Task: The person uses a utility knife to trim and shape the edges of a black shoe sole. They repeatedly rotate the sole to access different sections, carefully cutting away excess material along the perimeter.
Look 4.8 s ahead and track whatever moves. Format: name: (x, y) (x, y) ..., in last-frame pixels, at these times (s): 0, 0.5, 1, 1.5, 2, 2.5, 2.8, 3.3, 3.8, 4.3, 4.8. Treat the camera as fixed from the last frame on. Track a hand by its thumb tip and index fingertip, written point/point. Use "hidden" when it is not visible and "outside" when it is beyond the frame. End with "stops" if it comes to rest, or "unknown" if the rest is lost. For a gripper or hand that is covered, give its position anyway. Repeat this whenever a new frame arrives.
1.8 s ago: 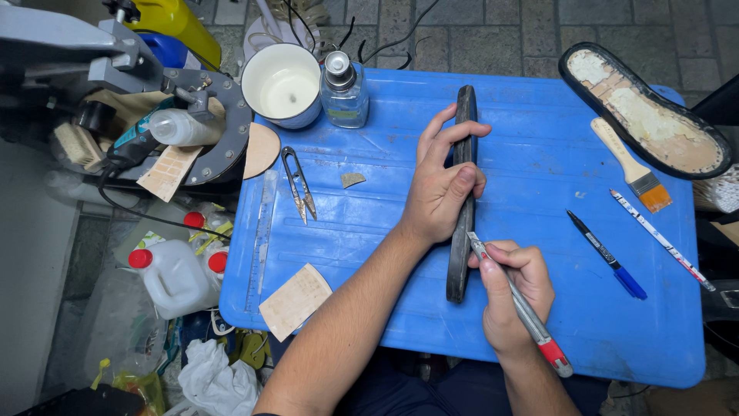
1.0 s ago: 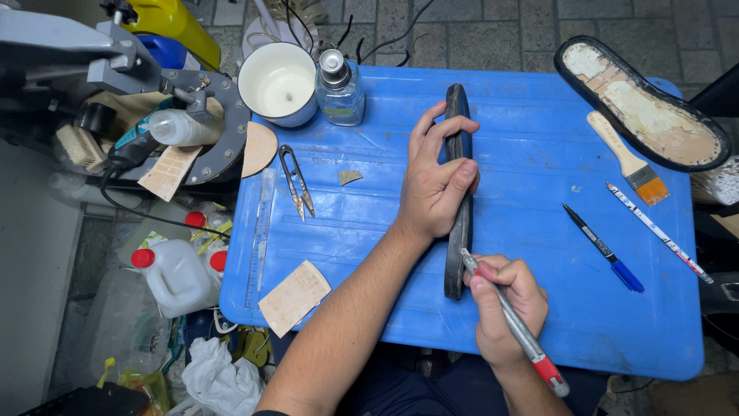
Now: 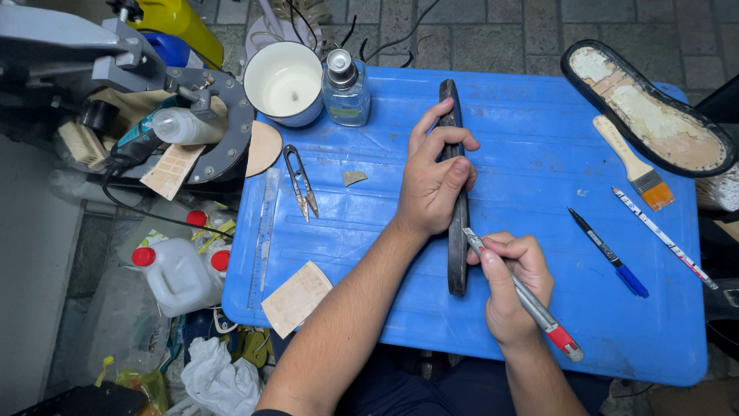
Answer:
black shoe sole: (456, 188) (457, 193) (457, 187) (465, 193) (463, 192) (464, 194) (464, 196) (452, 188) (503, 203) (493, 189) (490, 196)
gray and red utility knife: (523, 295) (520, 308) (526, 334) (527, 287) (524, 286) (525, 299) (523, 316) (547, 339) (530, 196) (505, 187) (499, 186)
left hand: (468, 162)/(465, 189) (477, 163)/(470, 179) (470, 158)/(463, 183) (476, 170)/(475, 194) (473, 170)/(472, 192) (481, 166)/(474, 187) (480, 169)/(472, 185) (465, 160)/(459, 181) (505, 206)/(488, 184) (460, 194)/(460, 199) (452, 191)/(454, 198)
right hand: (487, 253)/(490, 251) (482, 266)/(486, 268) (489, 298)/(490, 293) (491, 248)/(498, 240) (488, 247)/(492, 243) (485, 258)/(488, 257) (479, 273)/(485, 275) (518, 296)/(506, 289) (506, 193)/(535, 185) (471, 175)/(524, 175) (465, 178)/(522, 175)

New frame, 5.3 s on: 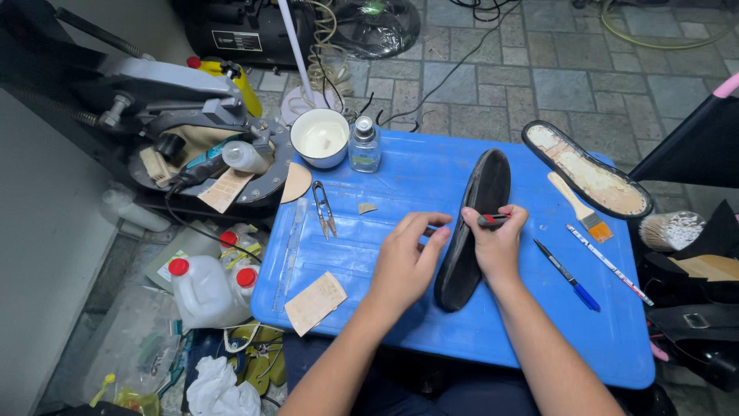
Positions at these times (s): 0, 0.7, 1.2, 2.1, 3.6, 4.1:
black shoe sole: (472, 229) (488, 215) (483, 208) (477, 207) (464, 205) (464, 204)
gray and red utility knife: (494, 220) (516, 214) (511, 203) (508, 212) (515, 251) (514, 268)
left hand: (445, 230)/(449, 218) (449, 362)/(452, 342) (409, 336)/(415, 335) (479, 172)/(454, 151) (486, 177)/(466, 145) (481, 175)/(462, 145)
right hand: (466, 212)/(503, 210) (498, 197)/(505, 192) (489, 189)/(503, 187) (483, 190)/(502, 191) (490, 233)/(490, 229) (489, 250)/(489, 248)

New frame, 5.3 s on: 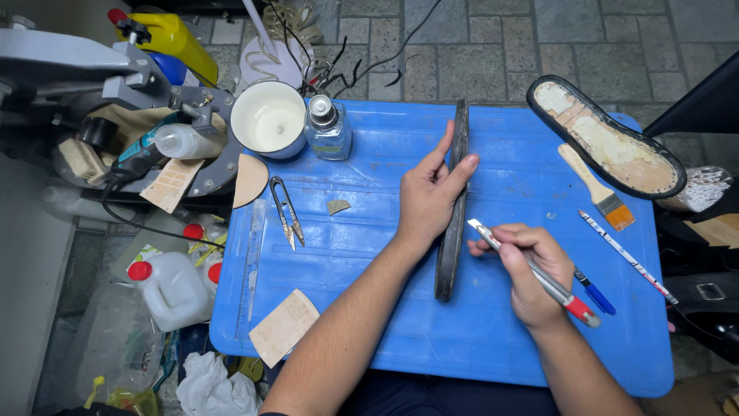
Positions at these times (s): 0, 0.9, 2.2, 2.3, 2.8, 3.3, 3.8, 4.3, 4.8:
black shoe sole: (454, 202) (457, 200) (443, 244) stops
gray and red utility knife: (535, 273) (525, 265) (524, 227) (519, 226) (494, 228) (499, 229) (502, 228) (501, 228) (511, 225)
left hand: (472, 164)/(450, 126) (472, 158)/(455, 121) (466, 236)/(467, 193) (462, 247)/(452, 216) (438, 232)/(436, 223) (435, 227)/(430, 234) (425, 245)/(423, 246) (416, 231)/(416, 239) (404, 243)/(408, 250)
right hand: (506, 247)/(499, 237) (489, 240)/(485, 235) (480, 216)/(517, 202) (476, 212)/(513, 200) (450, 215)/(497, 202) (453, 220)/(499, 203) (457, 216)/(505, 201) (457, 218)/(503, 204) (466, 215)/(512, 205)

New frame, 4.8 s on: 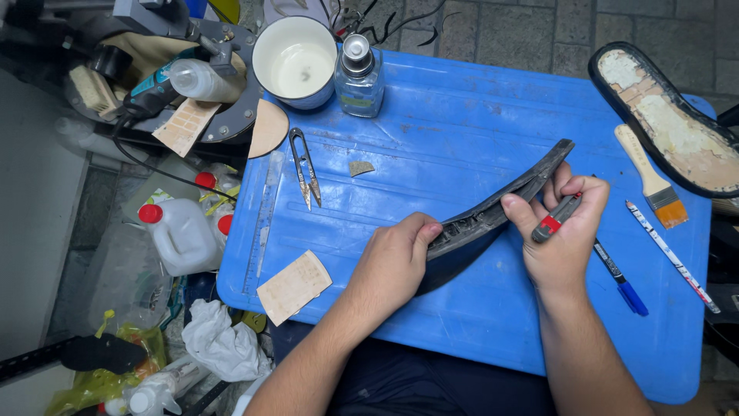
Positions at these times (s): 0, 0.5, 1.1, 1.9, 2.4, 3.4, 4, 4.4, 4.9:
black shoe sole: (479, 226) (502, 213) (504, 210) (495, 209) (499, 213) (508, 250) (444, 212) (457, 204) (463, 204)
gray and red utility knife: (557, 216) (587, 209) (593, 208) (489, 254) (482, 261) (546, 224) (600, 244) (661, 268) (642, 284)
left hand: (436, 221)/(437, 228) (440, 254)/(438, 237) (427, 213)/(430, 223) (424, 207)/(443, 228) (419, 204)/(434, 234) (498, 282)/(475, 246) (463, 220)/(523, 172) (492, 223)/(525, 176) (518, 223)/(518, 208)
right hand: (506, 198)/(562, 193) (543, 185)/(598, 187) (546, 184)/(599, 190) (427, 283)/(471, 249) (422, 285)/(462, 257) (494, 219)/(548, 200) (554, 223)/(595, 220) (660, 246)/(624, 220) (600, 251)/(610, 233)

